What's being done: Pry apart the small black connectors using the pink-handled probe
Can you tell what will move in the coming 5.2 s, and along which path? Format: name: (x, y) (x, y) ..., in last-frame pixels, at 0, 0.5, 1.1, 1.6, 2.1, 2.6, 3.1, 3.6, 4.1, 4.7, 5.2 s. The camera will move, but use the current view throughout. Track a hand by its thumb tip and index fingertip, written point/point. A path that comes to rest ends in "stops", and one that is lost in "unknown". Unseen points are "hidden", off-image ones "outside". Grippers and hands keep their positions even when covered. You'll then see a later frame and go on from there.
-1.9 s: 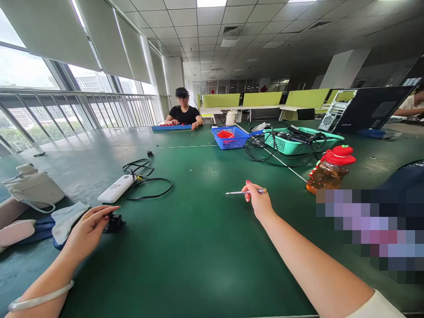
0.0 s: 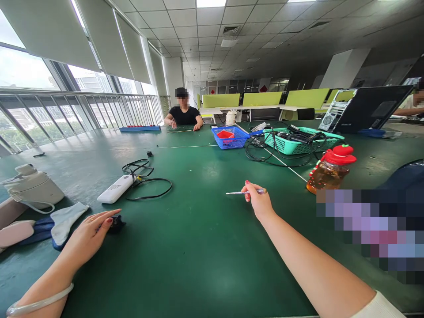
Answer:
pink-handled probe: (246, 193) (246, 192) (246, 192) (246, 193) (245, 193) (226, 201) (232, 205) (229, 212) (226, 213) (224, 209) (226, 209)
black connector housing: (117, 224) (116, 225) (121, 225) (120, 226) (139, 218) (213, 194) stops
left hand: (113, 218)/(119, 211) (107, 219)/(112, 218) (124, 224)/(128, 215) (125, 223)/(126, 216) (139, 221)/(145, 213) (209, 196)/(221, 183) (213, 197)/(217, 179) (214, 197)/(215, 186) stops
right hand: (245, 180)/(242, 193) (245, 180)/(242, 193) (244, 180)/(242, 192) (245, 180)/(242, 193) (242, 182)/(240, 195) (219, 202)/(221, 202) (225, 203)/(227, 208) (220, 209)/(224, 213) (220, 212)/(222, 214) (222, 209)/(216, 207) (225, 207)/(220, 209)

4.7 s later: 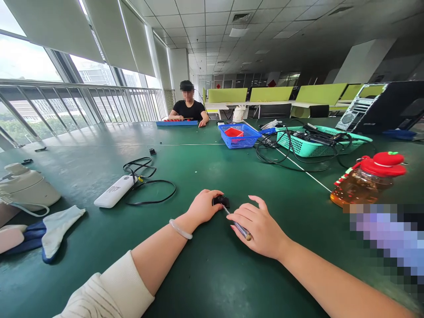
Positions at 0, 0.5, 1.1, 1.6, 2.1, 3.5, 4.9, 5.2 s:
pink-handled probe: (238, 224) (239, 224) (243, 215) (254, 204) (251, 210) (259, 199) (257, 203) (256, 204)
black connector housing: (221, 202) (223, 202) (222, 201) (223, 204) (223, 203) (222, 204) (226, 206) (200, 220)
small black connector insert: hidden hidden hidden (236, 196) (236, 196) (236, 196) (233, 216) (207, 230)
left hand: (222, 205)/(224, 195) (222, 206)/(225, 195) (224, 206)/(224, 194) (223, 208)/(226, 196) (225, 209)/(226, 197) (215, 197)/(221, 190) (236, 219)/(235, 212) (207, 232)/(209, 226)
right hand: (235, 224)/(228, 221) (238, 222)/(232, 224) (241, 214)/(235, 215) (250, 202)/(246, 204) (247, 208)/(243, 212) (255, 199)/(250, 198) (255, 200)/(250, 204) (253, 201)/(248, 205)

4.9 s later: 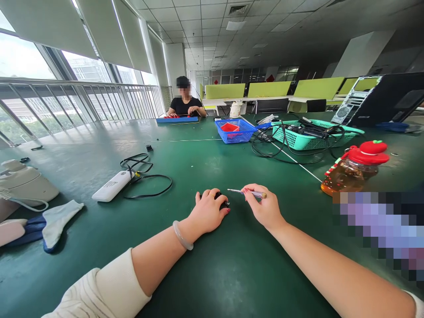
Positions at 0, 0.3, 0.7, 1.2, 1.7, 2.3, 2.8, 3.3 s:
black connector housing: (219, 197) (195, 210) (121, 220) (118, 217) (120, 217) (121, 216) (118, 220) (122, 214)
small black connector insert: (225, 205) (200, 218) (160, 211) (109, 201) (113, 214) (116, 213) hidden hidden
left hand: (229, 208)/(228, 202) (201, 221)/(203, 216) (126, 228)/(130, 219) (113, 201)/(113, 192) (117, 212)/(117, 206) (120, 213)/(123, 207) (114, 226)/(116, 210) (129, 216)/(132, 206)

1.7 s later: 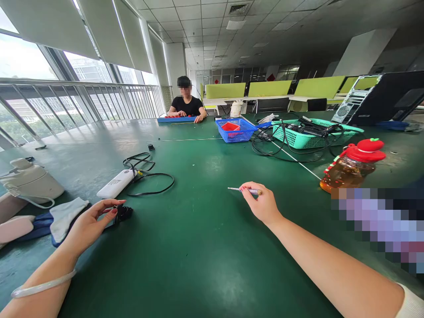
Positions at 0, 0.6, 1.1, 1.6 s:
left hand: (123, 208)/(121, 203) (125, 209)/(127, 204) (119, 221)/(121, 206) (133, 212)/(135, 203)

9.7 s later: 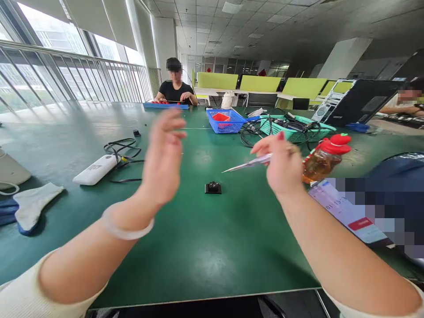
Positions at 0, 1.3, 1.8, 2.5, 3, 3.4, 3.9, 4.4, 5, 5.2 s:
pink-handled probe: (255, 162) (226, 201) (225, 201) (223, 203) (223, 203) (224, 202) (223, 201) (224, 199) (229, 192) (233, 180)
left hand: (194, 153)/(195, 134) (210, 189)/(215, 180) (210, 189)/(214, 180) (209, 189)/(212, 180) stops
right hand: (269, 137)/(248, 160) (212, 201)/(221, 203) (211, 202)/(220, 204) (209, 205)/(220, 205) (209, 203)/(220, 205) (212, 196)/(223, 203) (212, 197)/(222, 204) (214, 197)/(222, 202) (220, 188)/(224, 197) (228, 173)/(228, 185)

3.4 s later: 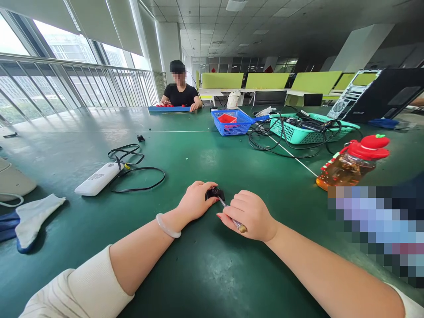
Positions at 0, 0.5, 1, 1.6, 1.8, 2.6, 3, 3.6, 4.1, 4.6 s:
pink-handled probe: (233, 218) (232, 217) (233, 214) (239, 206) (244, 191) (242, 181) stops
right hand: (219, 211)/(232, 219) (220, 212)/(231, 220) (221, 212)/(231, 218) (229, 201)/(234, 211) (237, 183)/(238, 196) (243, 175)/(244, 177) (243, 175)/(244, 177) (240, 177)/(241, 178) (242, 176)/(242, 178) (240, 177)/(239, 179)

